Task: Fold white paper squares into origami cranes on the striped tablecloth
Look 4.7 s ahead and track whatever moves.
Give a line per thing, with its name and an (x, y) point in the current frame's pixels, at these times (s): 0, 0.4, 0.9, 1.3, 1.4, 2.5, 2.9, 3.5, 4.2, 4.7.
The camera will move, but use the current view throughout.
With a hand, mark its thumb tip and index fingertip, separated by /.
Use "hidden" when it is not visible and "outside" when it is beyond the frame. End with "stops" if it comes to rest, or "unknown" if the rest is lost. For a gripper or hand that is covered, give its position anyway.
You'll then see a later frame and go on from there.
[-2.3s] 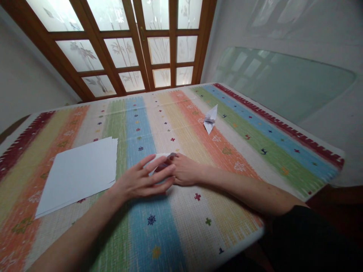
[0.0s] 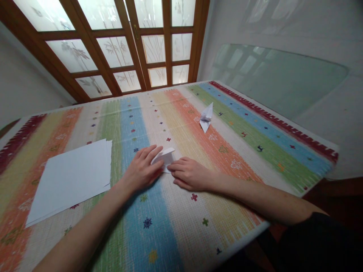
partly folded white origami paper: (164, 159) (161, 155) (160, 156) (160, 156) (161, 156) (162, 155) (160, 154) (159, 153) (161, 153) (161, 160)
left hand: (161, 168)/(163, 164) (155, 158)/(154, 156) (151, 155)/(149, 154) (157, 149)/(154, 148) (157, 148)/(159, 141) (159, 154)/(165, 145) (154, 149)/(151, 150) (152, 144)/(155, 131) (160, 152)/(156, 131) (153, 161)/(145, 141)
right hand: (174, 181)/(171, 177) (172, 180)/(172, 177) (172, 181)/(172, 177) (171, 180)/(172, 177) (171, 180)/(172, 177) (162, 179)/(156, 167) (162, 180)/(155, 166) (162, 179)/(153, 160) (164, 182)/(155, 165) (161, 208)/(156, 188)

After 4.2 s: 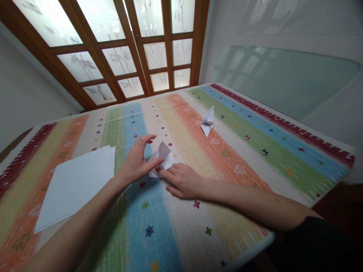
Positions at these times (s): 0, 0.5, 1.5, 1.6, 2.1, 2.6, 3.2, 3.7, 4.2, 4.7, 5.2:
partly folded white origami paper: (163, 159) (163, 165) (159, 165) stops
left hand: (162, 158)/(157, 137) (155, 167)/(147, 147) (155, 168)/(153, 163) (155, 168)/(154, 161) (155, 168)/(154, 154) (155, 168)/(155, 156) (155, 168)/(144, 150) (155, 168)/(147, 150) stops
right hand: (166, 188)/(157, 170) (164, 215)/(159, 193) (151, 145)/(151, 148) (151, 145)/(150, 148) (146, 152)/(141, 146) (145, 147)/(141, 148) (146, 144)/(142, 147) (144, 145)/(144, 148) (144, 148)/(139, 150) (141, 145)/(141, 148) (143, 144)/(142, 146)

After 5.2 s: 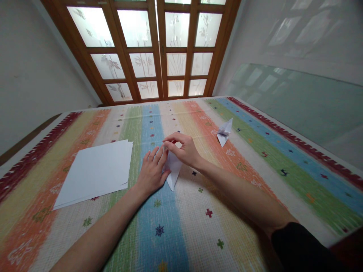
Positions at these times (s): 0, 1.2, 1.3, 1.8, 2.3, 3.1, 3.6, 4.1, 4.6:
partly folded white origami paper: (173, 167) (176, 166) (176, 166) (177, 166) (178, 166) (177, 165) (170, 161) (165, 153) (165, 153)
left hand: (168, 168)/(168, 148) (171, 154)/(170, 152) (170, 153)/(170, 154) (167, 151)/(170, 155) (168, 151)/(168, 155) (166, 147)/(168, 150) (162, 146)/(163, 148) (156, 144)/(157, 147) (159, 153)/(160, 148)
right hand: (165, 143)/(163, 145) (162, 145)/(164, 148) (163, 145)/(164, 148) (162, 147)/(162, 146) (165, 144)/(162, 147) (170, 151)/(169, 142) (174, 151)/(172, 142) (165, 169)/(160, 161) (165, 170)/(159, 163)

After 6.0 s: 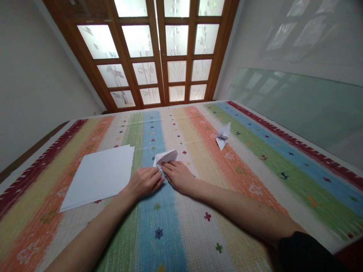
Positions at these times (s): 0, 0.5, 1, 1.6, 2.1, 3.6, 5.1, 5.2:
partly folded white origami paper: (165, 159) (165, 160) (165, 161) (166, 163) (170, 169) (171, 165) stops
left hand: (163, 177)/(159, 178) (163, 184)/(164, 173) (162, 183)/(162, 172) (162, 183)/(164, 172) (162, 181)/(164, 174) (163, 184)/(165, 174) (163, 184)/(172, 175) (163, 184)/(172, 175)
right hand: (164, 176)/(160, 168) (163, 177)/(160, 170) (164, 177)/(160, 170) (180, 163)/(172, 164) (173, 178)/(167, 182) (176, 175)/(166, 166) (172, 164)/(173, 154) (171, 162)/(171, 156)

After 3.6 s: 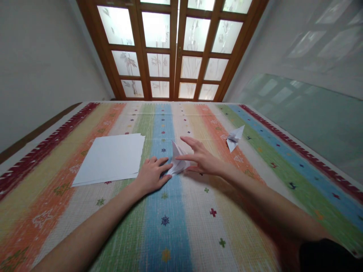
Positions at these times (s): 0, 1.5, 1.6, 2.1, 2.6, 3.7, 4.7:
partly folded white origami paper: (180, 159) (180, 157) (180, 157) (179, 159) (180, 159) (178, 160) (177, 173)
left hand: (170, 175)/(173, 166) (170, 175)/(180, 169) (170, 176)/(180, 169) (169, 175)/(180, 167) (170, 176)/(179, 167) (171, 175)/(177, 164) (173, 148)/(174, 152)
right hand: (184, 169)/(176, 158) (182, 157)/(184, 147) (182, 155)/(182, 150) (181, 153)/(176, 149) (176, 149)/(175, 141) (183, 152)/(177, 148) (176, 149)/(174, 149)

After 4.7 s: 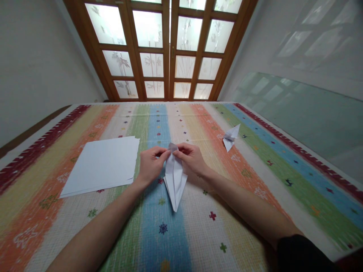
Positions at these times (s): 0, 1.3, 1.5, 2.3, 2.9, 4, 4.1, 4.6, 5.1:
partly folded white origami paper: (175, 177) (168, 185) (170, 184) (169, 186) (168, 188) (163, 190) stops

